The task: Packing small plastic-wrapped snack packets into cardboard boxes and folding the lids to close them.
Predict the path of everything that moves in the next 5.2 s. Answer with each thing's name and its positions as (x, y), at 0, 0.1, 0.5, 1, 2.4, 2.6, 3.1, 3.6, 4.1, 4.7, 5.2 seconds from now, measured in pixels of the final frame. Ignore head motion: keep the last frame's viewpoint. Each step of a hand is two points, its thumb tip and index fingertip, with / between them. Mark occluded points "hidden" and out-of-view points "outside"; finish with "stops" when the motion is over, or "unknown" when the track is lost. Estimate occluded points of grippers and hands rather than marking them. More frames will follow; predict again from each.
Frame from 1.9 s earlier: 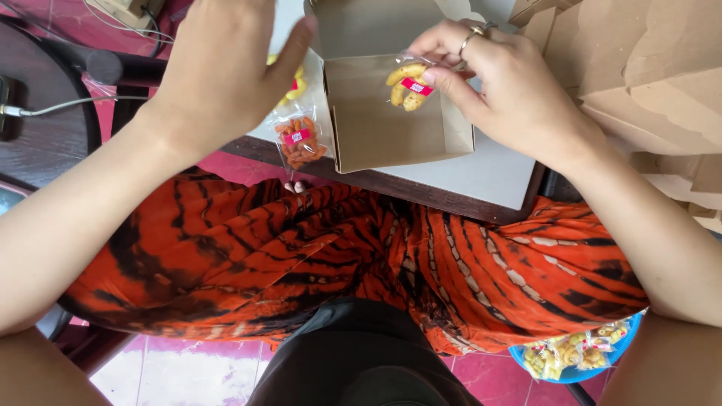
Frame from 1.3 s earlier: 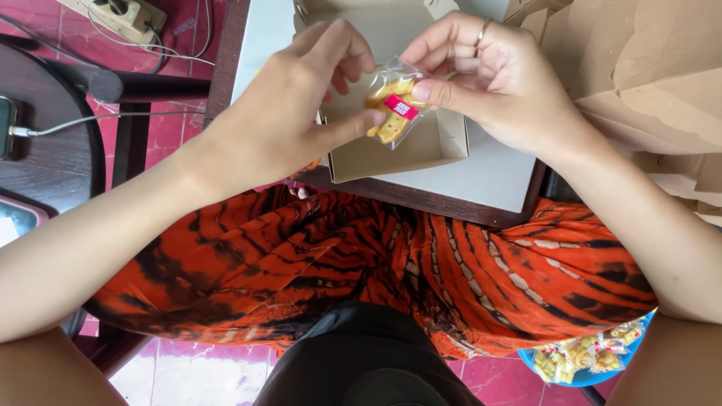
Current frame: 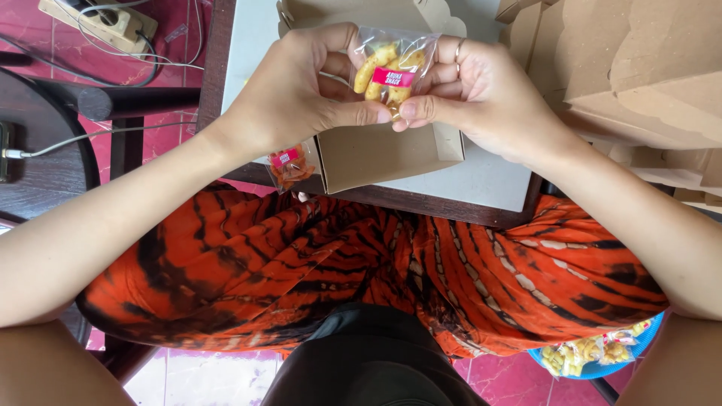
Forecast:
golden-brown snack packet: (391, 74) (390, 71) (390, 78) (382, 93) (374, 98) (389, 66) (379, 57) (377, 80) (364, 127) (354, 125) (359, 115)
left hand: (392, 117)/(363, 85) (391, 117)/(367, 86) (390, 124)/(357, 81) (380, 68)/(364, 67) (379, 72)/(360, 57) (393, 111)/(378, 77) (386, 108)/(366, 69) (389, 128)/(353, 73) (294, 118)/(273, 104) (326, 143)/(318, 153) (291, 146)/(277, 122)
right hand: (400, 117)/(392, 74) (399, 116)/(389, 71) (408, 92)/(394, 80) (407, 81)/(419, 74) (391, 93)/(393, 85) (406, 71)/(411, 58) (390, 116)/(382, 70) (377, 133)/(377, 20) (377, 166)/(351, 82) (375, 160)/(344, 94) (372, 116)/(356, 90)

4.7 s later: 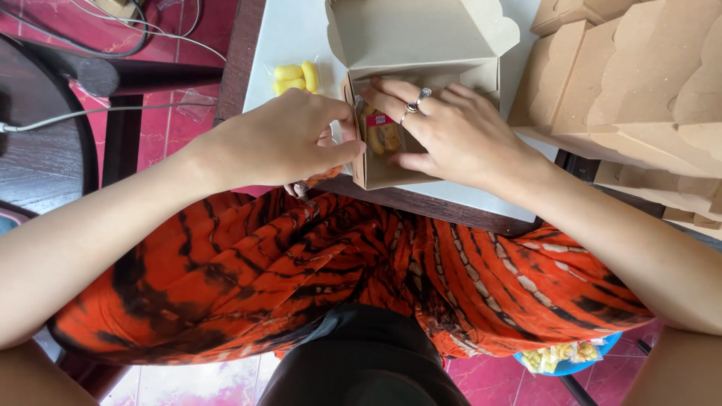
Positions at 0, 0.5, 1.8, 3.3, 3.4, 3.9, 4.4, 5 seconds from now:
golden-brown snack packet: (382, 127) (411, 110) stops
orange snack packet: (327, 165) (315, 159) (346, 98) (479, 43) (485, 41) (482, 47) (466, 6) (305, 37)
left hand: (365, 147)/(351, 156) (323, 146)/(308, 119) (349, 123)/(334, 48) (480, 47)/(483, 13) (486, 48)/(489, 15) (484, 55)/(468, 15) (459, 2)/outside (309, 24)/outside
right hand: (399, 165)/(376, 95) (410, 122)/(397, 93) (436, 115)/(421, 97) (495, 56)/(506, 62) (504, 53)/(515, 58) (499, 64)/(509, 64) (502, 57)/(496, 50) (405, 173)/(385, 153)

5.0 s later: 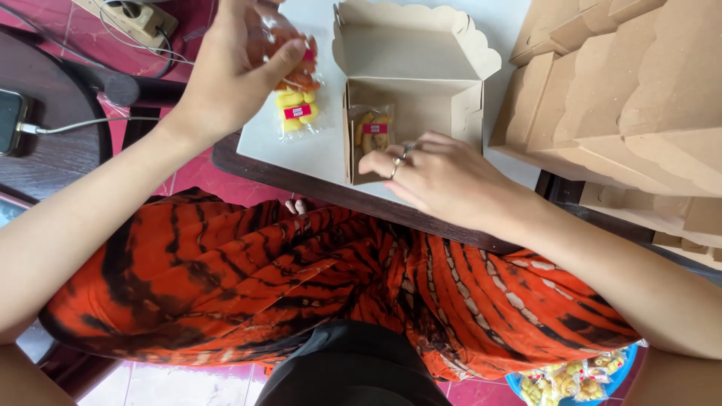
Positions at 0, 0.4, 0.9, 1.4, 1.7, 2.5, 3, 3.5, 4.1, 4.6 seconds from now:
orange snack packet: (293, 56) (300, 96) (334, 140) stops
bright yellow snack packet: (297, 111) (297, 111) (297, 111) (284, 94) (274, 39) (449, 72) (462, 73) (452, 65) (444, 93) (450, 85)
cardboard box with scalloped lid: (413, 126) (426, 91) (428, 107) stops
left hand: (300, 48)/(283, 9) (313, 102)/(296, 40) (308, 155)/(318, 48) (290, 126)/(284, 45) (291, 79)/(256, 9) (434, 80)/(412, 46) (452, 64)/(440, 61) (432, 56)/(419, 50) (428, 111)/(423, 64) (435, 110)/(432, 70)
right hand: (388, 185)/(369, 165) (399, 152)/(386, 128) (395, 155)/(381, 136) (398, 157)/(379, 139) (396, 163)/(373, 142) (460, 84)/(467, 89) (488, 61)/(487, 68) (480, 68)/(485, 55) (468, 68)/(474, 74) (472, 69)/(479, 71)

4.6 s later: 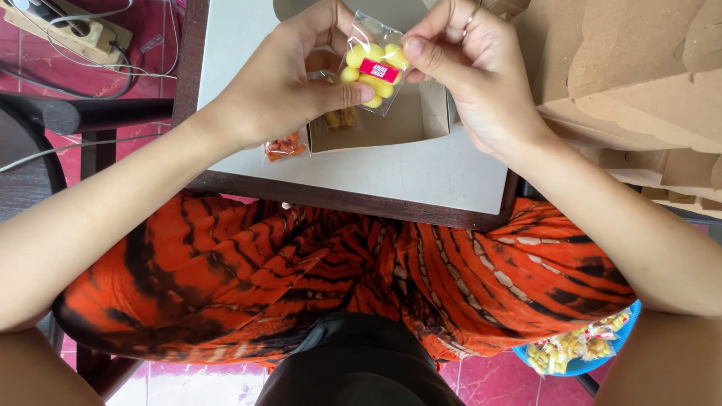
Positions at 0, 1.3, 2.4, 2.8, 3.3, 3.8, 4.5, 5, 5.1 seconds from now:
orange snack packet: (285, 145) (285, 145) (285, 145) (285, 145) (285, 145) (285, 145) (225, 72) (344, 72) (358, 72)
bright yellow snack packet: (376, 68) (379, 72) (388, 69) (384, 99) (393, 101) (399, 109) stops
left hand: (376, 95)/(364, 52) (383, 107)/(376, 78) (367, 80)/(364, 52) (326, 49)/(322, 21) (300, 48)/(297, 21) (277, 130)/(269, 85) (252, 73)/(241, 59) (346, 72)/(345, 34) (358, 71)/(362, 34)
right hand: (406, 45)/(416, 45) (386, 71)/(396, 49) (383, 114)/(376, 11) (386, 137)/(362, 59) (398, 117)/(378, 76) (338, 114)/(324, 93) (339, 129)/(316, 97) (374, 85)/(375, 45) (380, 87)/(388, 72)

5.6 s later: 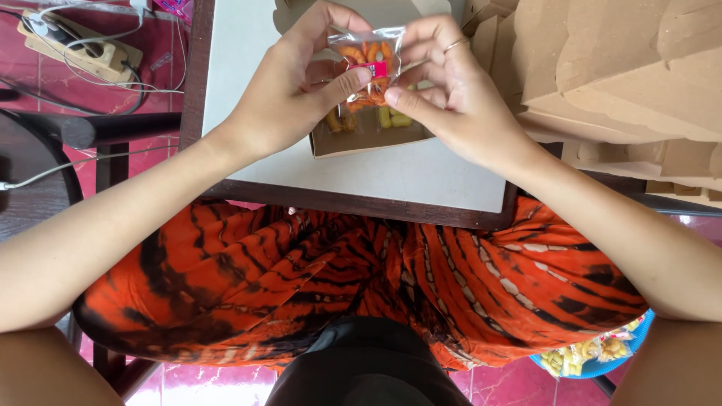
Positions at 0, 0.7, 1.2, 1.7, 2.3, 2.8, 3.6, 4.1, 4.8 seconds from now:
orange snack packet: (368, 70) (380, 71) (388, 87) (377, 79) (368, 102) (365, 105) (329, 129) stops
cardboard box with scalloped lid: (375, 99) (375, 99) (375, 99) (375, 99) (375, 99) (375, 99) (375, 99) (338, 110) (335, 109)
left hand: (367, 69)/(369, 37) (375, 79)/(357, 55) (383, 92)/(364, 77) (371, 87)/(349, 52) (327, 103)/(338, 61) (308, 119)/(333, 81) (242, 37)/(238, 12) (253, 39)/(259, 39) (249, 55)/(252, 72)
right hand: (388, 96)/(400, 46) (378, 108)/(382, 31) (377, 125)/(376, 25) (375, 117)/(370, 32) (376, 136)/(377, 91) (382, 132)/(370, 98) (424, 50)/outside (418, 58)/(416, 23) (423, 63)/(425, 62)

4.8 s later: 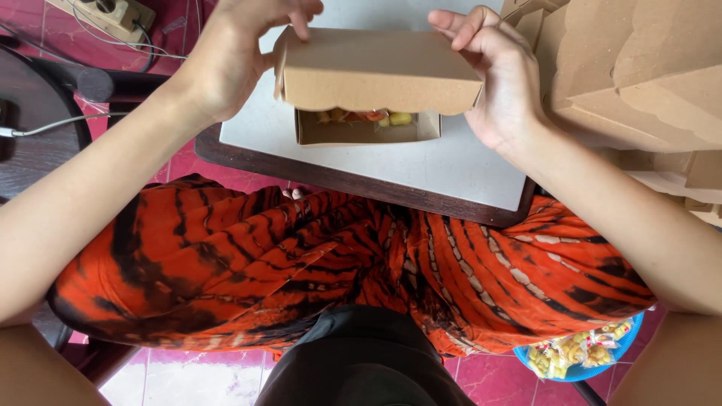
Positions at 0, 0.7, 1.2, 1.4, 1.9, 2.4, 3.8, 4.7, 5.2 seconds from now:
cardboard box with scalloped lid: (372, 86) (367, 94) (365, 91) (365, 90) (358, 81) (357, 85) (359, 51) (353, 55) (366, 53)
right hand: (465, 49)/(469, 47) (402, 80)/outside (374, 110)/(380, 36) (428, 64)/(443, 1) (443, 128)/(423, 102) (414, 175)/(403, 106) (412, 142)/(436, 78) (433, 139)/(443, 64) (413, 83)/(421, 19)

